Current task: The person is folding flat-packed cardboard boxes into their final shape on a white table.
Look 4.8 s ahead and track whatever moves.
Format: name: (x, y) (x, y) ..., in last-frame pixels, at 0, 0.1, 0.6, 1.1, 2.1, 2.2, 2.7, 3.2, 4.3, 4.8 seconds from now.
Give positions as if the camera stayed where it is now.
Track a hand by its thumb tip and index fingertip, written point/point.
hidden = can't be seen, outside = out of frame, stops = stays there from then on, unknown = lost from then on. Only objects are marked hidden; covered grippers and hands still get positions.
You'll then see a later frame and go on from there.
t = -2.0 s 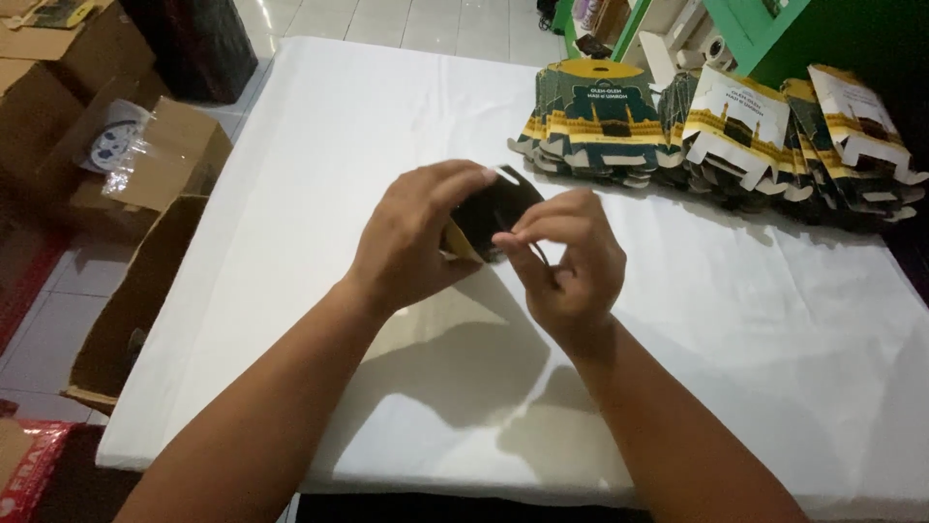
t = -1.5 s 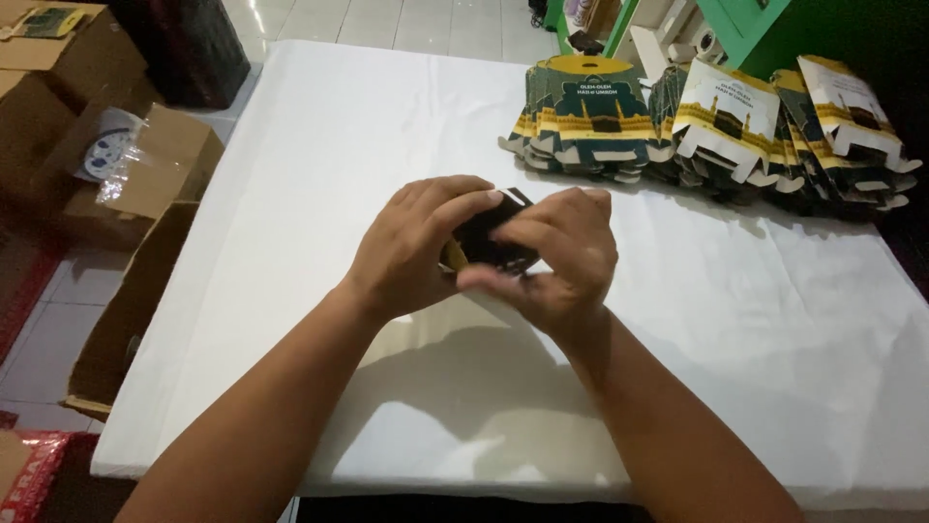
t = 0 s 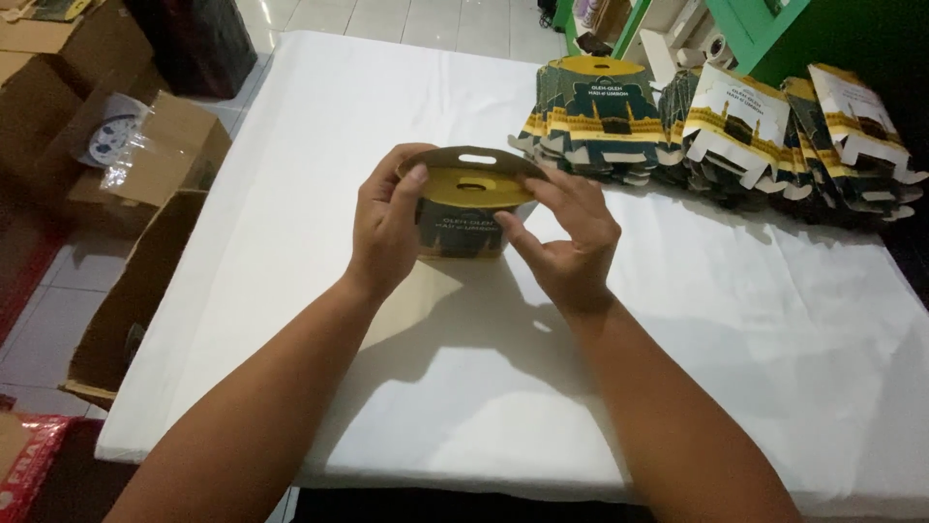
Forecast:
left hand: (416, 169)/(448, 155) (407, 165)/(444, 155) (442, 201)/(439, 167) (457, 190)/(434, 209) (442, 187)/(427, 193) (444, 182)/(431, 193) (445, 194)/(437, 176) (438, 244)/(434, 187) (308, 131)/(300, 131) (477, 211)/(468, 216)
right hand: (497, 214)/(521, 184) (497, 216)/(520, 184) (490, 217)/(521, 177) (491, 224)/(520, 200) (511, 215)/(516, 187) (517, 210)/(518, 183) (490, 219)/(524, 169) (503, 208)/(497, 181) (461, 255)/(456, 239) (559, 121)/(571, 100)

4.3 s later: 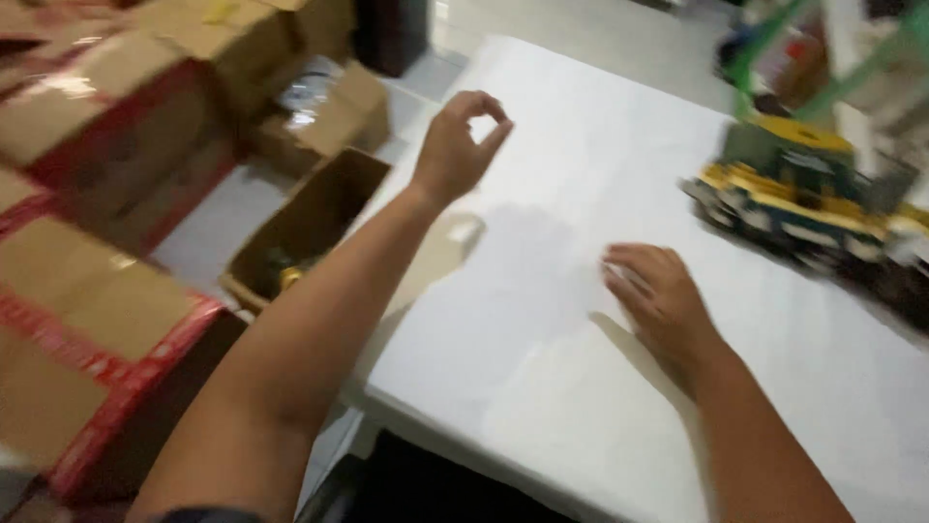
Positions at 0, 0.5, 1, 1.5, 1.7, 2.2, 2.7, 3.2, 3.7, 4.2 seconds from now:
green and yellow printed gift box: (795, 180) (796, 177) (825, 141) (656, 191) (612, 259) (651, 202) (645, 213) (654, 223) (673, 247) (661, 249)
left hand: (508, 125)/(502, 123) (639, 240)/(625, 242) (645, 233)/(628, 248) (541, 139)/(606, 201) (609, 215)/(618, 226) (661, 227)/(653, 175) (660, 255)/(637, 208) (676, 298)/(677, 151) (684, 310)/(710, 183) (657, 213)/(683, 206)
right hand: (609, 277)/(605, 261) (749, 175)/(772, 158) (832, 174)/(831, 189) (750, 231)/(750, 237) (695, 253)/(711, 226) (714, 247)/(719, 216) (696, 262)/(713, 226) (665, 286)/(685, 209) (695, 280)/(730, 235) (683, 278)/(687, 244)

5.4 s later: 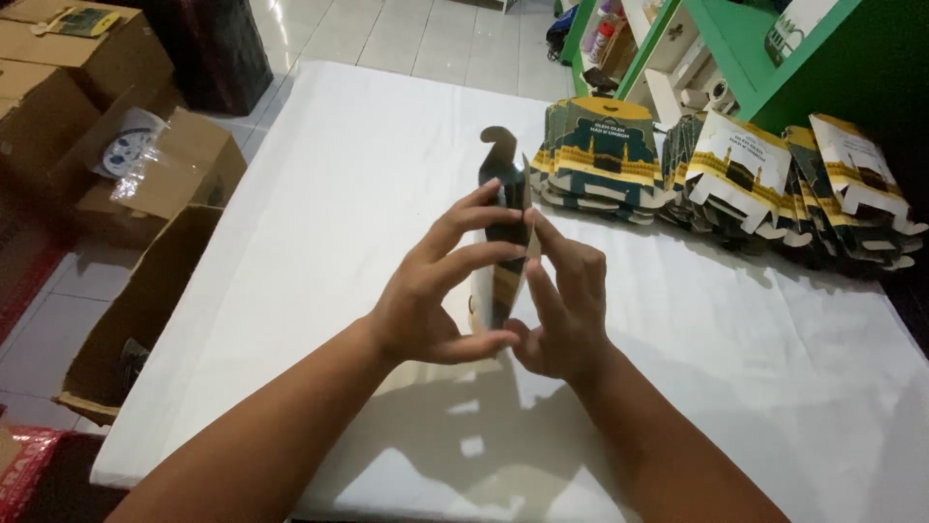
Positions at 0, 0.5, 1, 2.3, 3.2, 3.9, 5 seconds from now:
green and yellow printed gift box: (502, 254) (502, 258) (510, 250) (530, 244) (506, 228) stops
left hand: (524, 339)/(530, 255) (509, 302)/(517, 263) (504, 289)/(492, 228) (511, 290)/(514, 235) (504, 272)/(496, 267) (499, 269)/(506, 259) (502, 275)/(504, 263)
right hand: (496, 331)/(521, 269) (512, 300)/(533, 274) (506, 279)/(527, 265) (549, 240)/(553, 239) (510, 274)/(534, 282) (504, 280)/(515, 268) (506, 289)/(532, 266)

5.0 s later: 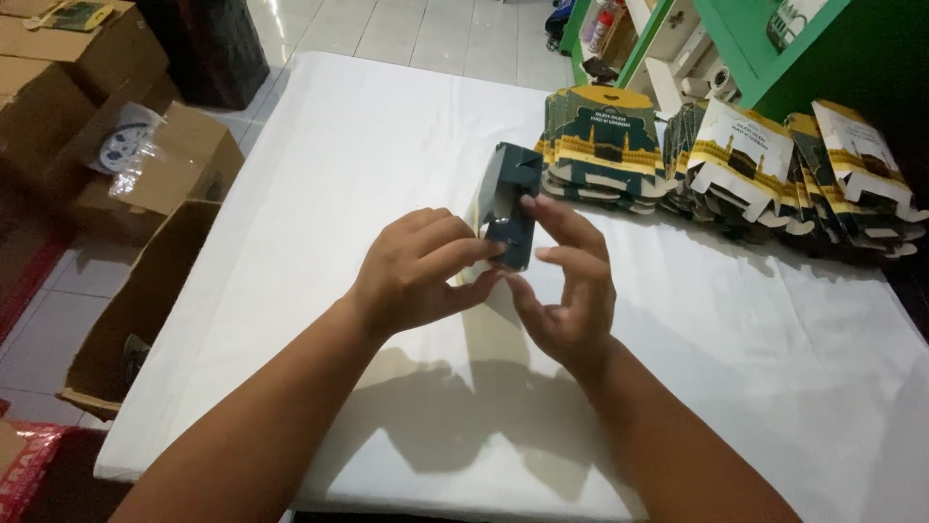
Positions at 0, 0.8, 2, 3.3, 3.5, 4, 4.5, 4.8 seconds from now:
green and yellow printed gift box: (504, 212) (523, 213) (519, 240) (497, 228) (495, 228) (488, 215) (494, 205) (490, 223)
left hand: (501, 264)/(503, 252) (480, 234)/(484, 198) (489, 263)/(480, 250) (505, 264)/(520, 231) (502, 263)/(510, 241) (496, 232)/(492, 207) (469, 223)/(451, 166) (469, 226)/(438, 160)
right hand: (505, 278)/(531, 254) (549, 274)/(575, 236) (510, 252)/(522, 262) (514, 245)/(519, 228) (510, 248)/(510, 227) (511, 248)/(514, 226) (528, 241)/(556, 204) (482, 288)/(518, 229)

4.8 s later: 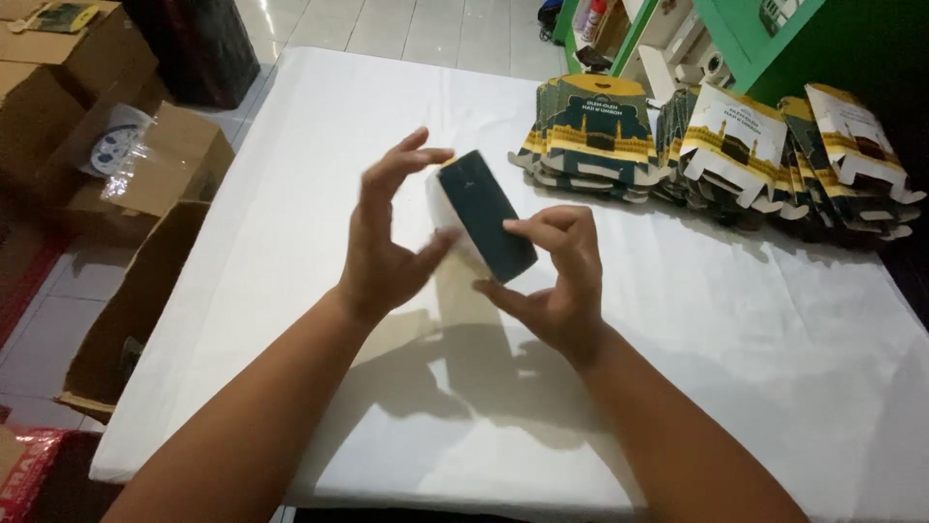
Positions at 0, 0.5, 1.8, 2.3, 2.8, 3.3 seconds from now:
green and yellow printed gift box: (480, 216) (506, 254) (500, 244) (499, 208) (495, 241) (502, 250)
left hand: (460, 220)/(425, 154) (501, 313)/(519, 251) (503, 295)/(496, 234) (508, 284)/(462, 167) (504, 275)/(485, 208) (505, 280)/(503, 220)
right hand: (475, 282)/(509, 221) (524, 268)/(526, 198) (510, 263)/(529, 184) (502, 252)/(541, 190) (493, 278)/(528, 207) (499, 266)/(532, 232)

